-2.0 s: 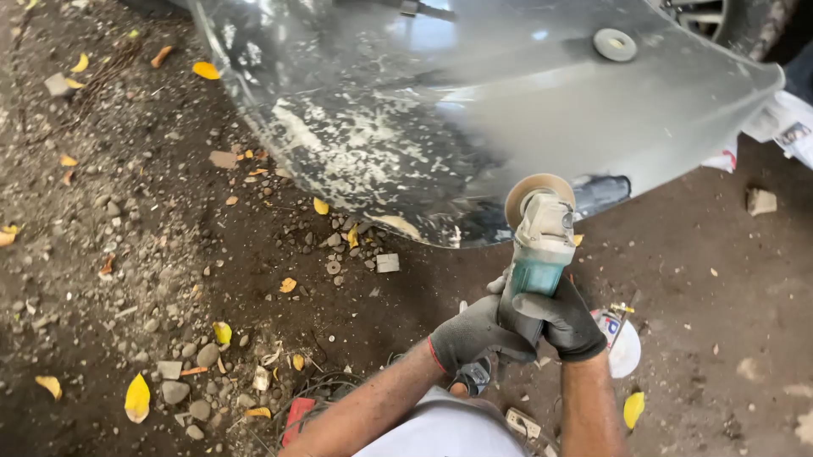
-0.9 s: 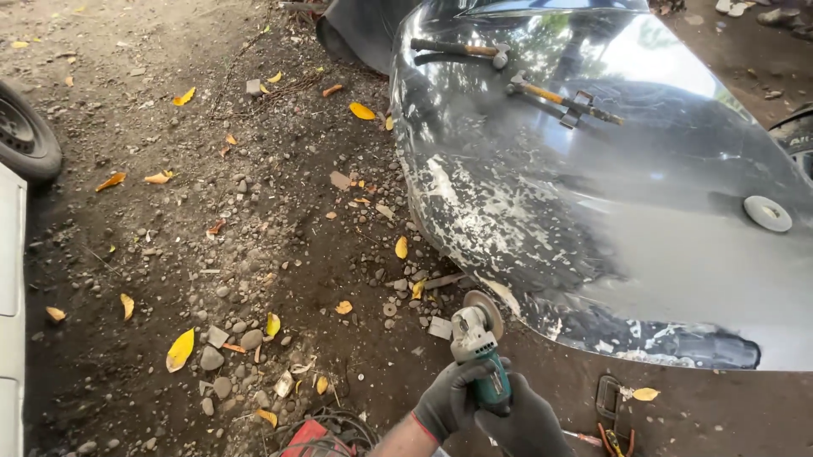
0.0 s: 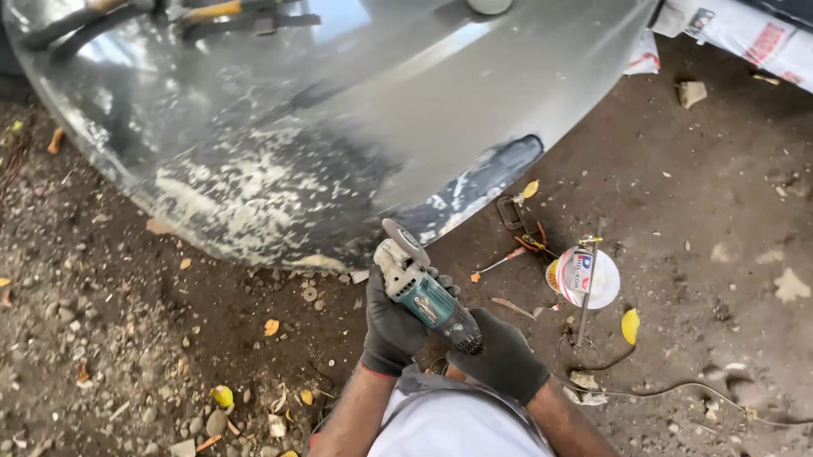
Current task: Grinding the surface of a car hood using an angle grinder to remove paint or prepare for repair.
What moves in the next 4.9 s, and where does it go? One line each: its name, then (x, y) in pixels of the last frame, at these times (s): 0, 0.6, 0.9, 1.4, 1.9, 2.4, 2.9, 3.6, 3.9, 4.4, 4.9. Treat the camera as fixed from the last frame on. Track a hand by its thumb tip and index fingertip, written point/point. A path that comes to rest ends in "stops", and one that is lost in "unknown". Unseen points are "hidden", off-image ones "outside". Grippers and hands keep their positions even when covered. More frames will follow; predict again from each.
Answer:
teal angle grinder: (426, 297) (459, 257) (441, 231) (397, 197) (378, 175) (391, 181) (398, 170) (413, 181) (399, 184) (393, 186) (391, 182)
reddish flap disc: (405, 241) (436, 197) (415, 170) (372, 131) (378, 107) (402, 108) (398, 92) (396, 89) (399, 102) (393, 99) (386, 81)
metal lock nut: hidden (441, 196) (416, 169) (373, 131) (380, 106) (418, 120) (414, 108) (411, 111) (410, 112) (407, 115) (405, 107)
left hand: (368, 266)/(420, 259) (405, 205)/(472, 218) (393, 190)/(418, 178) (390, 168)/(379, 138) (395, 166)/(378, 130) (406, 163)/(393, 115) (408, 146)/(389, 108) (425, 148)/(398, 105) (413, 157)/(397, 104) (399, 156)/(395, 120) (400, 149)/(393, 116)
right hand: (451, 356)/(458, 322) (477, 323)/(471, 291) (452, 285)/(465, 261) (402, 256)/(420, 230) (426, 197)/(437, 141) (393, 140)/(411, 70) (407, 118)/(409, 61) (386, 99)/(389, 72) (396, 124)/(359, 78) (420, 107)/(382, 78) (411, 71)/(390, 62)

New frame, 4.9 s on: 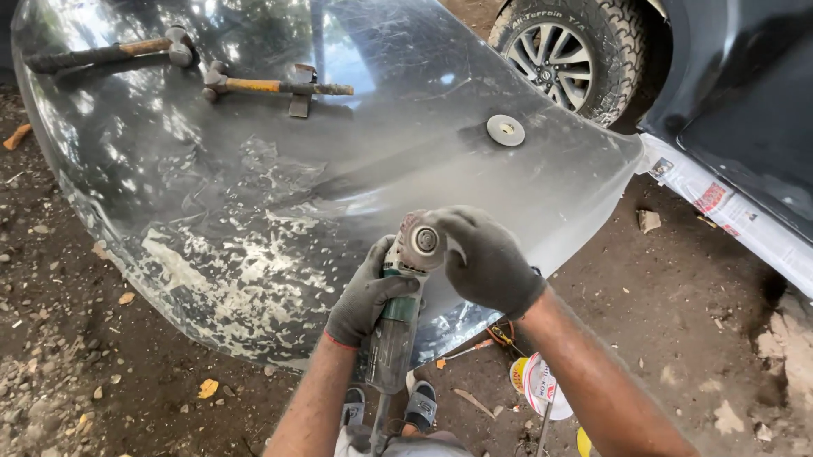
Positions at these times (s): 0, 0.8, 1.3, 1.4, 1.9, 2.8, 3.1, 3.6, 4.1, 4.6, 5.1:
reddish flap disc: (423, 239) (419, 230) (428, 229) (423, 230) (417, 231) (417, 230) (422, 228) (418, 226) (404, 230) (401, 231) (412, 212)
metal lock nut: (426, 239) (425, 231) (430, 230) (427, 231) (421, 230) (420, 231) (423, 228) (418, 229) (409, 230) hidden hidden
left hand: (415, 286)/(409, 240) (418, 277)/(405, 230) (418, 277)/(407, 230) (418, 276)/(404, 230) (416, 278)/(403, 231) (410, 279)/(400, 232) (411, 279)/(399, 230) (409, 278)/(401, 235) (406, 278)/(393, 230) stops
right hand: (452, 236)/(431, 221) (430, 236)/(428, 225) (445, 228)/(425, 217) (438, 229)/(438, 212) (421, 229)/(426, 226) (423, 230)/(422, 219) (431, 224)/(416, 206) (415, 234)/(409, 221) (401, 237)/(417, 223) (406, 229)/(411, 231) (435, 209)/(429, 210)

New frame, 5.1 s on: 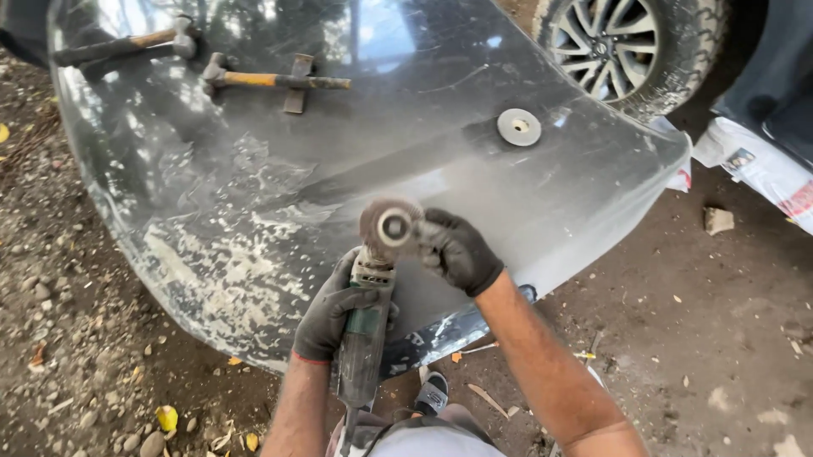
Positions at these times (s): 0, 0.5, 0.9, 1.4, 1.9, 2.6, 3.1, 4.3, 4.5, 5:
reddish flap disc: (393, 227) (452, 211) stops
grey abrasive disc: (518, 127) (518, 127) (454, 120) (367, 243) (356, 244) (344, 249) (343, 255) (340, 254) stops
left hand: (376, 297)/(374, 245) (373, 298)/(370, 246) (369, 298)/(369, 249) (376, 294)/(386, 251) (369, 297)/(383, 250) (372, 295)/(385, 250) (378, 296)/(390, 251) stops
right hand: (422, 224)/(417, 224) (524, 147)/(534, 153) (475, 136)/(468, 138) (407, 240)/(416, 252) (401, 241)/(423, 251) (411, 242)/(415, 237) (384, 254)/(383, 251) (400, 245)/(399, 242) (401, 243)/(405, 243) (390, 240)/(409, 241)

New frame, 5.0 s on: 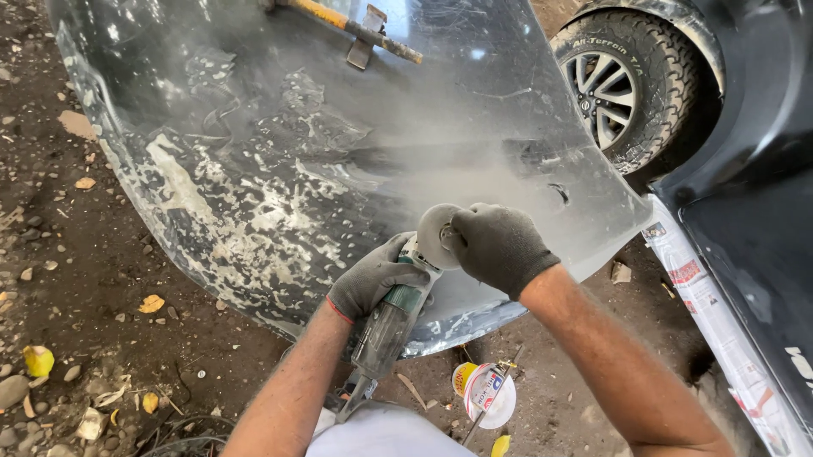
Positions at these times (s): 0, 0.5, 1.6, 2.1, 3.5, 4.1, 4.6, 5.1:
teal angle grinder: (398, 307) (398, 304) (397, 304) (399, 302) (394, 301) (393, 299) (391, 298) (388, 294)
grey abrasive disc: (442, 236) (446, 234) (446, 232) (448, 232) (440, 229) (438, 226) (438, 223) (433, 219)
metal lock nut: (448, 236) (451, 235) (450, 233) (454, 232) (445, 228) (443, 225) (443, 225) (438, 219)
right hand: (448, 231)/(461, 235) (461, 235)/(458, 234) (465, 234)/(448, 232) (468, 236)/(457, 229) (470, 233)/(458, 218) (465, 240)/(448, 221) (468, 231)/(455, 221) (464, 225)/(442, 214)

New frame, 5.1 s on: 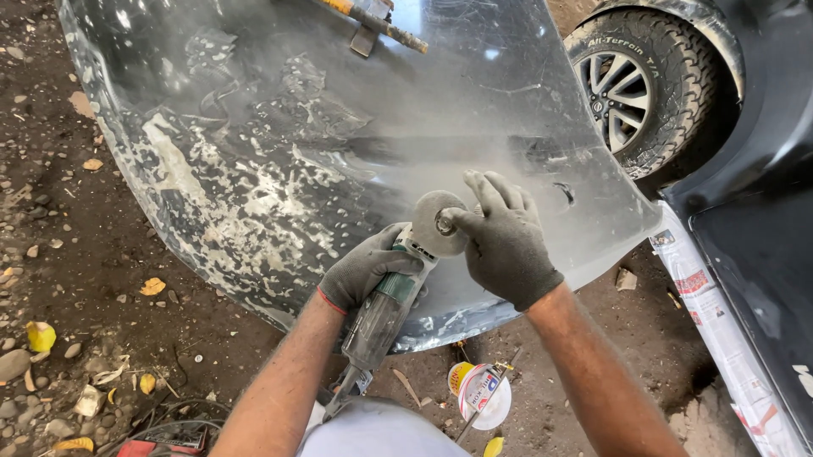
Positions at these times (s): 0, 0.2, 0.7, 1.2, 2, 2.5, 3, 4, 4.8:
left hand: (416, 270)/(425, 231) (416, 270)/(423, 235) (414, 268)/(423, 233) (418, 270)/(424, 234) (416, 271)/(423, 228) (418, 272)/(424, 232) (418, 267)/(416, 225) stops
right hand: (471, 230)/(450, 217) (472, 239)/(455, 245) (455, 241)/(433, 232) (460, 227)/(444, 221) (455, 223)/(451, 218) (452, 231)/(456, 214) (461, 229)/(459, 226) (461, 230)/(446, 219) (430, 260)/(449, 202)

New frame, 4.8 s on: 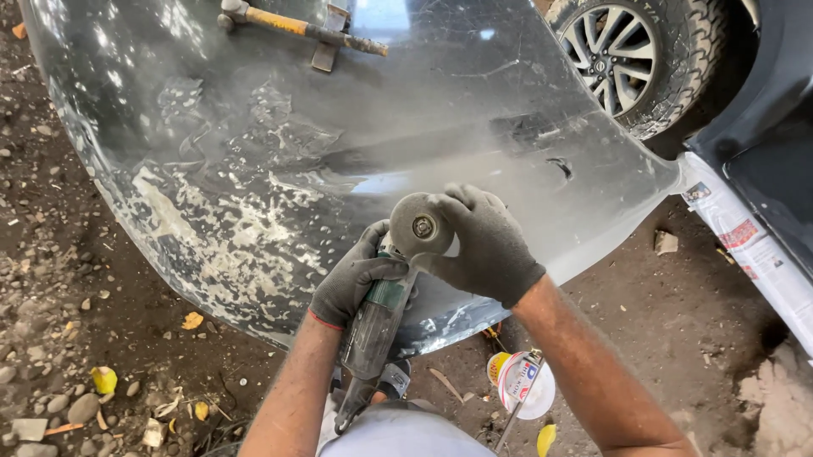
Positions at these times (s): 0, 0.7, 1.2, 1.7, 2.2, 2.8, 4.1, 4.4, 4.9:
teal angle grinder: (382, 305) (386, 303) (384, 302) (386, 301) (391, 300) (423, 307) outside outside (615, 450)
grey abrasive disc: (422, 226) (426, 228) (428, 228) (433, 241) (449, 243) (471, 246) outside outside (669, 417)
metal lock nut: (423, 227) (430, 228) (431, 229) hidden hidden hidden outside outside (670, 416)
left hand: (403, 270)/(403, 224) (408, 270)/(407, 224) (409, 273)/(409, 228) (413, 273)/(416, 232) (417, 276)/(418, 229) (447, 294)/(453, 246) (486, 247)/(489, 224) (450, 192)/(453, 165) (526, 299)/(522, 256)
right hand: (422, 263)/(433, 201) (432, 265)/(427, 239) (426, 254)/(439, 229) (413, 191)/(428, 213) (401, 247)/(418, 198) (456, 261)/(492, 216) outside/(579, 456) outside/(627, 456) outside/(612, 416)

